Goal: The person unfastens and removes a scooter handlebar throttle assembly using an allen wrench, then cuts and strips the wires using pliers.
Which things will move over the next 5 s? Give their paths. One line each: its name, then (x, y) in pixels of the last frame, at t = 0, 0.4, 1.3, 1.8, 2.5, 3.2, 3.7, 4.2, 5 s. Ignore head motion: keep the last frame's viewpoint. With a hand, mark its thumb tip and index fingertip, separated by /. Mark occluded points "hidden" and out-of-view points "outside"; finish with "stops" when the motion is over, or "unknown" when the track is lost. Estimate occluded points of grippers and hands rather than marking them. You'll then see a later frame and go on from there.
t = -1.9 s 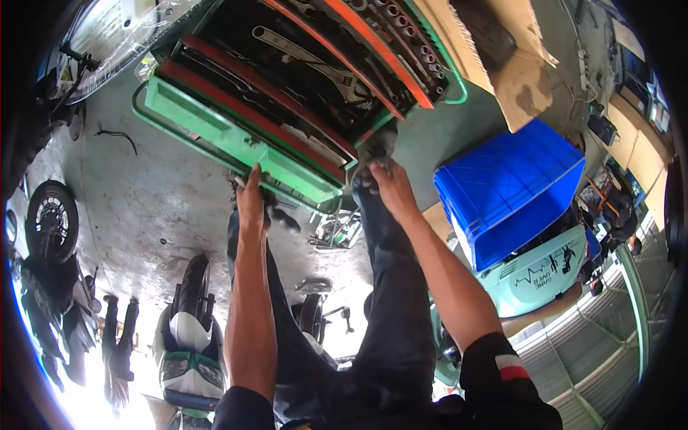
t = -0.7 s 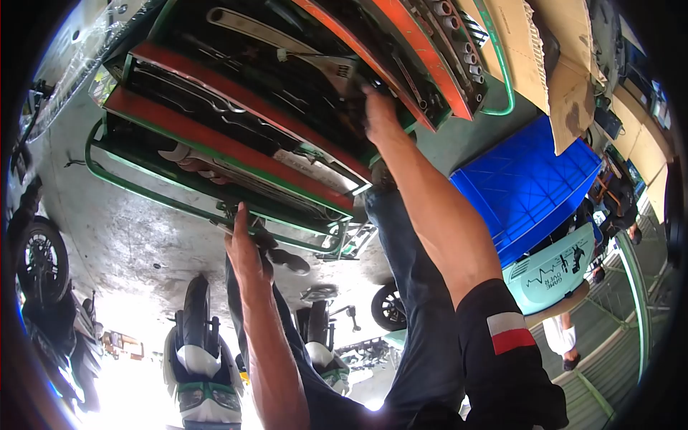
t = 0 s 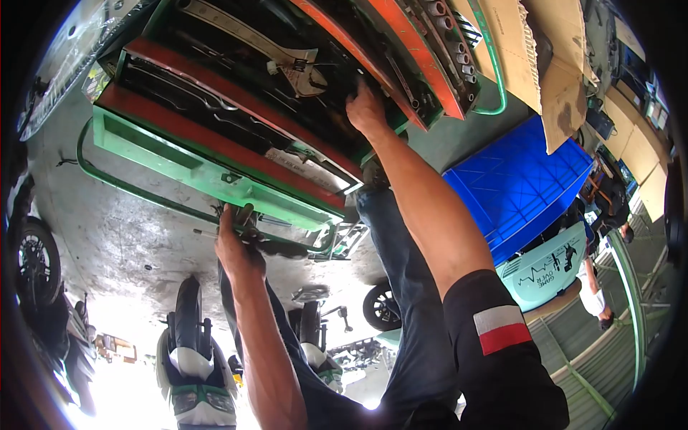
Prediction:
hex key set in green holder: hidden (358, 86) (323, 109) (310, 173) (274, 172) (260, 175) (260, 175) (264, 178) (276, 86)
silver L-shaped allen wrench: hidden hidden hidden hidden hidden hidden hidden (308, 213) (387, 339)
slim metal wrench: hidden hidden hidden (259, 216) (231, 229) (216, 235) (222, 237) (232, 235) hidden
left hand: (224, 206)/(239, 206) (229, 203)/(242, 205) (225, 196)/(190, 189) (296, 191)/(295, 182) (260, 195)/(267, 190) (246, 199)/(255, 191) (248, 201)/(255, 194) (253, 200)/(257, 192) (240, 192)/(230, 168)
right hand: (348, 95)/(355, 74) (346, 84)/(359, 70) (345, 63)/(330, 62) (318, 136)/(311, 126) (317, 92)/(318, 80) (319, 215)/(318, 201) (308, 216)/(309, 201) (313, 218)/(322, 210) (380, 342)/(391, 336)

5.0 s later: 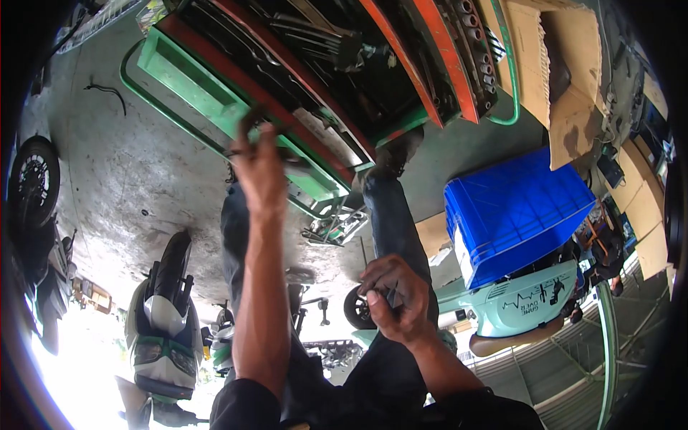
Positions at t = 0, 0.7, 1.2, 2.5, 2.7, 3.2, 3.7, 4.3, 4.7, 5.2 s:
green cantilever toolbox: (317, 75) (345, 67) (203, 391) stops
slim metal wrench: hidden hidden (197, 298) hidden hidden (226, 360) (164, 340) hidden hidden hidden
left hand: (271, 124)/(266, 105) (355, 171)/(340, 139) (192, 374)/(185, 358) (272, 389)/(276, 381) (271, 384)/(276, 378) (220, 386)/(223, 381) (176, 365)/(175, 359) (190, 393)/(190, 387) (189, 403)/(188, 398) (188, 395)/(186, 390)
right hand: (369, 292)/(380, 290) (385, 372)/(390, 365) (458, 395)/(464, 387) (216, 406)/(217, 406) (204, 394)/(206, 394) (199, 385)/(196, 379) (234, 397)/(238, 394) (231, 382)/(236, 379) (233, 375)/(238, 370) (237, 375)/(241, 369)

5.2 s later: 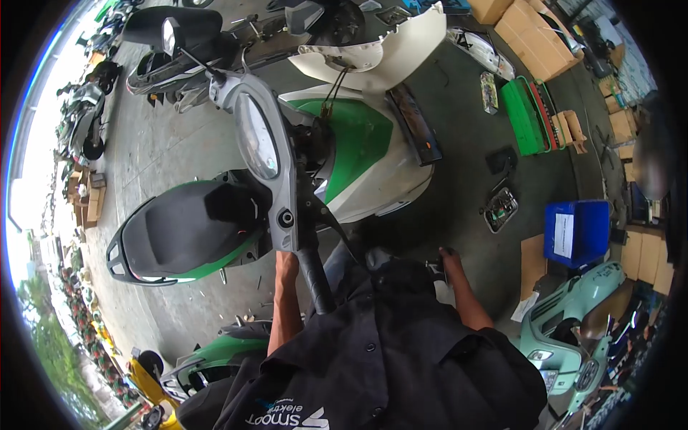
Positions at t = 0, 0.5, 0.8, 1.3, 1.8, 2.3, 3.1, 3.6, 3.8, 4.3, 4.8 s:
silver L-shaped allen wrench: hidden hidden hidden hidden hidden (292, 276) (373, 316) (359, 287) (350, 282) (346, 262) (340, 259)
scooter handlebar with black throttle grip: (306, 253) (306, 253) (310, 244) (297, 229) (303, 239) (307, 240) (317, 268) (303, 245) (303, 245) (303, 245) (299, 250)
left hand: (292, 236)/(295, 228) (243, 200)/(231, 181) (334, 216)/(335, 193) (283, 237)/(296, 233) (260, 253)/(278, 246) (259, 251)/(277, 253) (296, 319)/(322, 317) (285, 317)/(284, 287) (297, 292)/(295, 281) (307, 249)/(302, 248) (296, 253)/(298, 253)
right hand: (441, 247)/(441, 249) (415, 282)/(411, 287) (418, 285)/(415, 288) (418, 285)/(416, 284) (327, 265)/(332, 266) (287, 289)/(300, 283) (361, 316)/(366, 317) (357, 290)/(363, 285) (349, 285)/(360, 278) (341, 268)/(347, 258) (332, 268)/(335, 263)

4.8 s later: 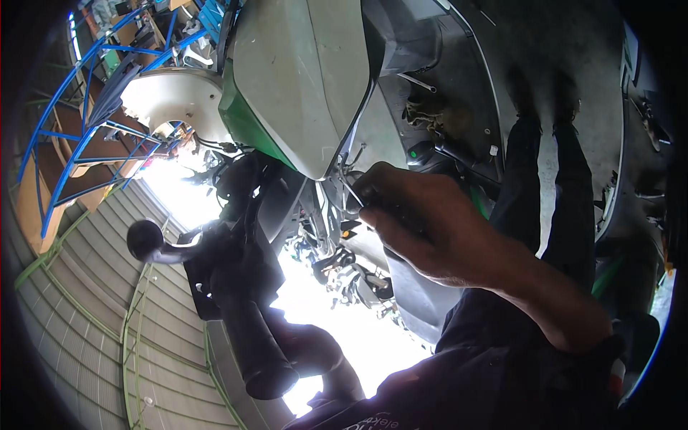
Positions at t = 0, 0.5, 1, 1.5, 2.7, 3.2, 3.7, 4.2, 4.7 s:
silver L-shaped allen wrench: (350, 190) (337, 256) (335, 281) (328, 262) (298, 283) (282, 293) (277, 286) hidden hidden
scooter handlebar with black throttle grip: (239, 301) (241, 322) (236, 314) (236, 310) (234, 297) (236, 301) (230, 300) (235, 298) (257, 306)
left hand: (258, 300)/(256, 299) (263, 279)/(244, 279) (251, 291)/(216, 292) (251, 303)/(221, 294) (267, 347)/(242, 331) (267, 352)/(243, 334) (268, 354)/(241, 330) (274, 355)/(253, 328) (273, 358)/(258, 333)
right hand: (371, 219)/(363, 204) (361, 275)/(350, 250) (361, 292)/(347, 265) (369, 278)/(360, 254) (320, 273)/(286, 270) (315, 271)/(284, 270) (311, 265)/(282, 264) (315, 272)/(298, 264) (346, 271)/(331, 269)

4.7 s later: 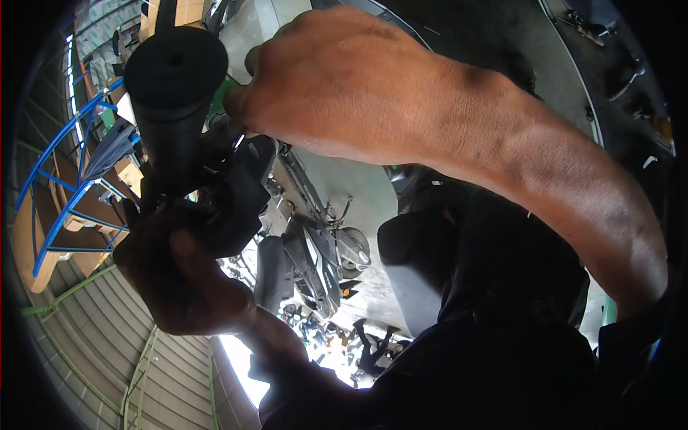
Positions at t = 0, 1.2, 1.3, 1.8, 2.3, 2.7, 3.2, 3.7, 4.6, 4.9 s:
silver L-shaped allen wrench: hidden (237, 195) (237, 234) (254, 161) (246, 152) (242, 150) (242, 150) (242, 150) (233, 153) (235, 148)
scooter handlebar with black throttle grip: (174, 134) (199, 127) (196, 127) (195, 129) (195, 125) (195, 126) (192, 130) (191, 131) (186, 134) (184, 134)
left hand: (167, 235)/(164, 198) (161, 260)/(165, 223) (165, 263)/(169, 224) (160, 254)/(161, 212) (160, 254)/(163, 215) (162, 257)/(164, 217) (168, 259)/(166, 220) (173, 267)/(167, 223) (177, 261)/(166, 221) (177, 257)/(165, 215)
right hand: (293, 107)/(275, 106) (250, 225)/(246, 195) (248, 237)/(235, 201) (295, 106)/(276, 133) (275, 109)/(259, 126) (265, 101)/(250, 126) (265, 103)/(250, 127) (263, 107)/(246, 129) (249, 122)/(243, 133) (250, 113)/(240, 130)

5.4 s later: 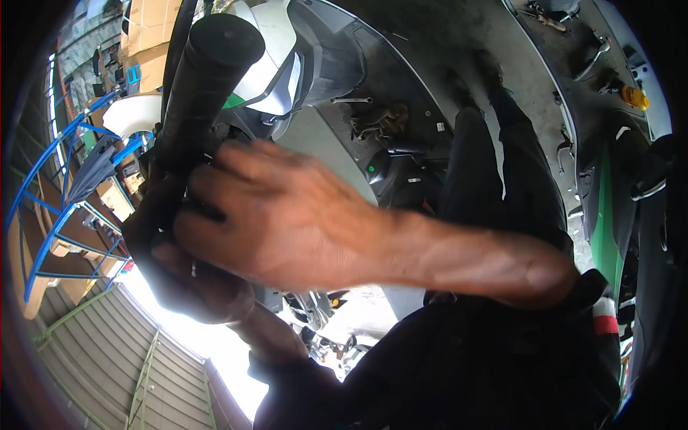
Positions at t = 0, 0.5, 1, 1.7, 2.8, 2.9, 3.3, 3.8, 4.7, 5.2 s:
silver L-shaped allen wrench: (195, 264) (241, 146) (253, 144) (225, 157) (224, 164) (225, 169) (236, 175) (237, 168) (241, 163) (242, 180)
scooter handlebar with black throttle grip: (193, 113) (196, 117) (193, 125) (179, 128) (171, 130) stops
left hand: (154, 244)/(164, 180) (165, 251)/(169, 189) (169, 265)/(174, 219) (129, 268)/(130, 227) (274, 216)/(299, 181) (272, 210)/(291, 183) (262, 202)/(276, 188) (292, 189)/(298, 192) (276, 191)/(301, 187) (288, 179)/(293, 198)
right hand: (223, 245)/(214, 225) (239, 190)/(247, 179) (300, 171)/(288, 169) (272, 174)/(254, 168) (233, 171)/(233, 165) (228, 176)/(231, 168) (250, 185)/(248, 174) (253, 181)/(251, 169) (253, 177)/(252, 160) (244, 179)/(254, 166)

